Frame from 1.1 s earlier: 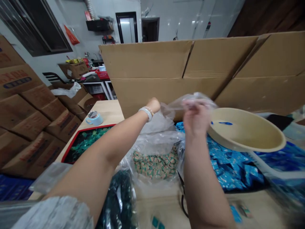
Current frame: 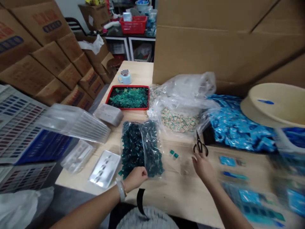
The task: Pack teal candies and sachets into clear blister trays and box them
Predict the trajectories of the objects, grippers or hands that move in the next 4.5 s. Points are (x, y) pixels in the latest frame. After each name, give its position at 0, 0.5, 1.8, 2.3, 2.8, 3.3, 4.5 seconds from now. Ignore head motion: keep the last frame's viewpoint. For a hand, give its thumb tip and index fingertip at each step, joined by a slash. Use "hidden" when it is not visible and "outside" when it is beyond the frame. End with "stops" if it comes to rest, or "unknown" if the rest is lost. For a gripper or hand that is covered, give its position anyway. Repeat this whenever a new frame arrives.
black scissors: (200, 146) (204, 147) (143, 187) (147, 187) (154, 181) (170, 178) (178, 169)
clear bag of dark teal candies: (141, 150) (142, 149) (142, 143) (141, 141) (140, 139) (139, 144) (139, 147)
left hand: (147, 178)/(148, 179) (148, 179)/(149, 180) (164, 178)/(161, 175) (167, 177)/(163, 174) (166, 181)/(161, 181) (177, 186)/(170, 183) (198, 168)/(192, 168)
right hand: (192, 155)/(192, 155) (201, 149)/(205, 149) (158, 195)/(144, 185) (161, 191)/(147, 184) (167, 185)/(152, 181) (185, 180)/(170, 179) (179, 169)/(184, 168)

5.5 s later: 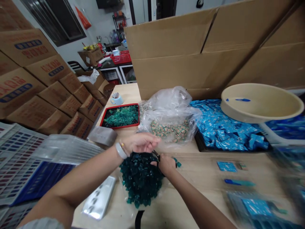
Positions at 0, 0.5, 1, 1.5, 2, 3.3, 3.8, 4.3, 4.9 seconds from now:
black scissors: (158, 158) (161, 141) (146, 139) (133, 143) (146, 102) (144, 103) stops
clear bag of dark teal candies: (141, 175) (143, 166) (143, 166) (143, 166) (143, 166) (143, 166) (143, 166) (145, 169) (137, 160)
clear plastic strip: hidden (133, 113) (123, 111) (122, 89) (106, 93) (176, 100) hidden hidden hidden
left hand: (161, 142)/(158, 143) (128, 102)/(127, 103) (123, 110)/(118, 114) (114, 87)/(111, 92) (112, 98)/(111, 102) (171, 102)/(178, 100) (146, 118)/(144, 111) (124, 165)/(117, 163) (127, 148)/(118, 142)
right hand: (154, 160)/(161, 159) (151, 142)/(158, 137) (134, 141)/(132, 131) (126, 146)/(131, 137) (137, 101)/(137, 99) unknown

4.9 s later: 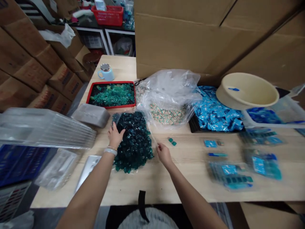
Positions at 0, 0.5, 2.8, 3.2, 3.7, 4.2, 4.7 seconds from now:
teal square candy: hidden hidden hidden (149, 153) (170, 171) (187, 174) (190, 170)
left hand: (125, 130)/(114, 122) (144, 151)/(145, 148) (161, 164)/(157, 167) (152, 155)/(149, 155) (170, 173)/(173, 174) (189, 178)/(187, 174) (190, 171)/(187, 171)
right hand: (158, 147)/(156, 145) (150, 155)/(147, 151) unknown

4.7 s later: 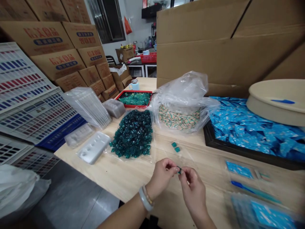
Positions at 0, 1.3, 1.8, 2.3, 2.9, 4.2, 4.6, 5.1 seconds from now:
teal square candy: (180, 170) (174, 182) (177, 175) (181, 157) (180, 154) stops
teal square candy: hidden hidden hidden hidden hidden (130, 145) (125, 140) (128, 139)
left hand: (179, 169)/(176, 169) (174, 177)/(171, 175) (177, 172)/(177, 167) (182, 154)/(181, 148) (178, 160)/(183, 162) (132, 147)/(137, 146) (132, 141)/(133, 140) (134, 140)/(134, 140)
right hand: (181, 172)/(180, 171) (173, 182)/(174, 185) (180, 172)/(184, 180) (183, 158)/(180, 155) (182, 156)/(178, 153) (149, 139)/(151, 138) (137, 143)/(137, 138) (137, 140)/(137, 138)

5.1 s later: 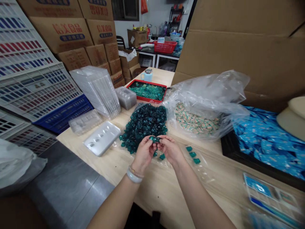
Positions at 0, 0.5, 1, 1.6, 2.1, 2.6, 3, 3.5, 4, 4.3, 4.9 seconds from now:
teal square candy: (153, 139) (153, 150) (202, 184) (200, 165) stops
left hand: (154, 139)/(154, 139) (154, 151)/(155, 146) (205, 183)/(212, 182) (199, 178)/(201, 176) (153, 135)/(156, 130) (143, 109)/(138, 111) (144, 120)/(142, 118) (141, 124)/(144, 120) (139, 119)/(142, 116) (141, 119)/(146, 116) (154, 126)/(155, 124)
right hand: (159, 140)/(158, 138) (165, 148)/(161, 143) (212, 190)/(209, 186) (203, 169)/(199, 165) (157, 123)/(154, 116) (156, 113)/(158, 113) (158, 115)/(158, 115) (151, 135)/(152, 125) (161, 122)/(161, 120) (162, 125)/(162, 120) (160, 130)/(161, 128)

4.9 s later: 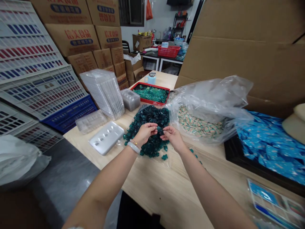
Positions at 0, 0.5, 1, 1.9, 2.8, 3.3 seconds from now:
teal square candy: hidden hidden (160, 135) (222, 181) (217, 178) (220, 180)
left hand: (157, 127)/(158, 126) (155, 129)/(156, 127) (159, 133)/(161, 132) (213, 170)/(209, 171) (209, 177)/(213, 176) (224, 207)/(222, 203)
right hand: (163, 131)/(164, 130) (165, 133)/(166, 132) (162, 136)/(162, 134) (224, 182)/(222, 180) (220, 181)/(214, 176) (235, 187)/(232, 182)

